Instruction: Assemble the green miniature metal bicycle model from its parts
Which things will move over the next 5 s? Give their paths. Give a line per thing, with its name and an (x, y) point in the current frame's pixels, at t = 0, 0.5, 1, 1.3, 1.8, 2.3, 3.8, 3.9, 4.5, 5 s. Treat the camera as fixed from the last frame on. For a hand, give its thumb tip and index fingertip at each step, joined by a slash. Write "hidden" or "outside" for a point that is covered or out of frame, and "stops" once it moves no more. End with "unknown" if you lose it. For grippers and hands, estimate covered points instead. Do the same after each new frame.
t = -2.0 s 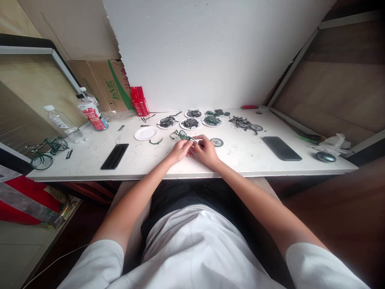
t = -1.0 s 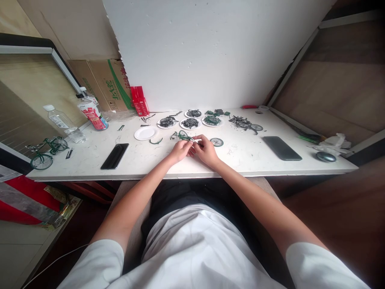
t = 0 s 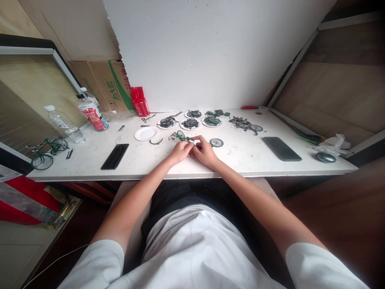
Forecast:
right hand: (192, 146)/(191, 140) (193, 145)/(191, 140) (195, 144)/(192, 140) (193, 142)/(192, 141) (193, 143)/(193, 141) (192, 143)/(192, 142) (197, 137)/(196, 142) (197, 137)/(196, 139) (196, 137)/(196, 146) (197, 137)/(194, 133)

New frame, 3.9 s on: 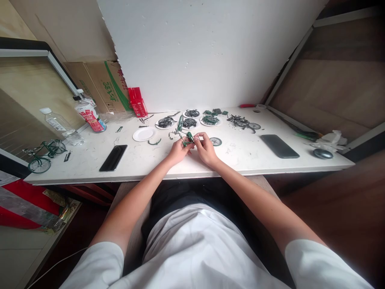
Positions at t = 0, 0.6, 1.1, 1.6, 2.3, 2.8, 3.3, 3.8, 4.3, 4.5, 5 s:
partly assembled green miniature bicycle: (185, 135) (184, 136) (187, 135) (190, 136) (191, 137) (188, 138) (186, 134) (183, 132) (191, 133) stops
left hand: (196, 144)/(191, 143) (196, 148)/(194, 145) (194, 145)/(192, 148) (193, 146)/(190, 150) (193, 142)/(192, 142) (189, 135)/(190, 142) (186, 131)/(188, 139) (183, 130)/(186, 137) (191, 139)/(188, 137) (193, 142)/(190, 140) (194, 141)/(191, 139)

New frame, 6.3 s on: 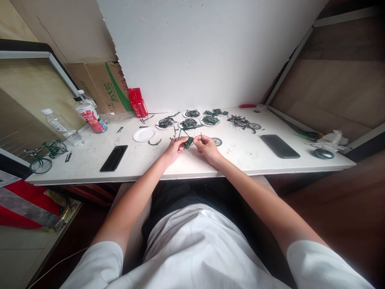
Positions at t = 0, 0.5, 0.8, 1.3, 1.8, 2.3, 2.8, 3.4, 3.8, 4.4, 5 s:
partly assembled green miniature bicycle: (188, 138) (188, 138) (188, 138) (190, 138) (187, 137) (186, 136) (190, 135) (187, 136) (185, 136) (185, 136) (175, 134)
left hand: (189, 138)/(186, 142) (190, 138)/(188, 141) (189, 137)/(189, 140) (189, 140)/(186, 139) (188, 137)/(189, 138) (187, 135)/(188, 135) (190, 137)/(190, 138) (188, 136)/(189, 136) (187, 135)/(188, 135) (186, 135)/(189, 135) (177, 132)/(179, 132)
right hand: (193, 139)/(195, 143) (194, 137)/(196, 141) (194, 137)/(195, 141) (192, 139)/(198, 144) (192, 137)/(196, 143) (195, 136)/(197, 140) (194, 137)/(192, 137) (192, 138)/(192, 141) (190, 140)/(192, 145) (190, 141)/(191, 145) (202, 138)/(202, 140)

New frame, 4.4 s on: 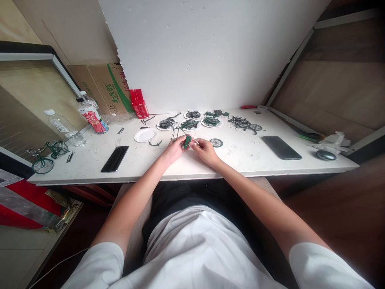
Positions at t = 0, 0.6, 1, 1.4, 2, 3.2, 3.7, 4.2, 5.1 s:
partly assembled green miniature bicycle: (186, 137) (176, 135) (177, 135) (177, 136) (181, 138) (175, 136) (177, 137) (179, 138) (182, 138)
small screwdriver: (195, 141) (207, 141) (209, 141) hidden hidden hidden hidden hidden hidden
left hand: (187, 136)/(189, 136) (178, 132)/(179, 133) (179, 133)/(179, 134) (180, 135)/(180, 135) (185, 137)/(185, 137) (178, 135)/(179, 136) (179, 134)/(180, 136) (182, 135)/(181, 136) (185, 136)/(185, 136)
right hand: (190, 142)/(192, 146) (203, 139)/(203, 141) (207, 141)/(208, 142) (207, 140)/(208, 141) (206, 141)/(204, 144) (186, 144)/(185, 143) (188, 140)/(188, 142) stops

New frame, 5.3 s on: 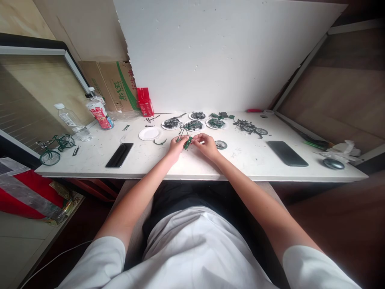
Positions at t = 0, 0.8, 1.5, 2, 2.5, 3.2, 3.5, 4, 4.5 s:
right hand: (191, 140)/(194, 140) (201, 135)/(200, 136) (211, 144)/(209, 145) (211, 145)/(208, 146) (210, 143)/(210, 145) (210, 145)/(211, 149) (208, 142)/(207, 144) (196, 139)/(195, 140) (196, 140)/(195, 142)

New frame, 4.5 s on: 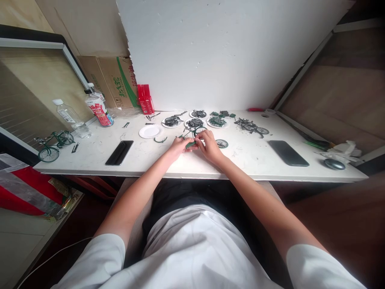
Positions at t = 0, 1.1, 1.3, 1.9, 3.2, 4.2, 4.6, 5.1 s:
small screwdriver: hidden hidden hidden hidden hidden (220, 135) (203, 137) (203, 137)
right hand: (197, 139)/(196, 140) (196, 139)/(193, 140) (196, 139)/(193, 140) (196, 141)/(194, 140) (198, 139)/(195, 137) (213, 134)/(214, 135) (200, 136)/(198, 136) (200, 137)/(199, 137)

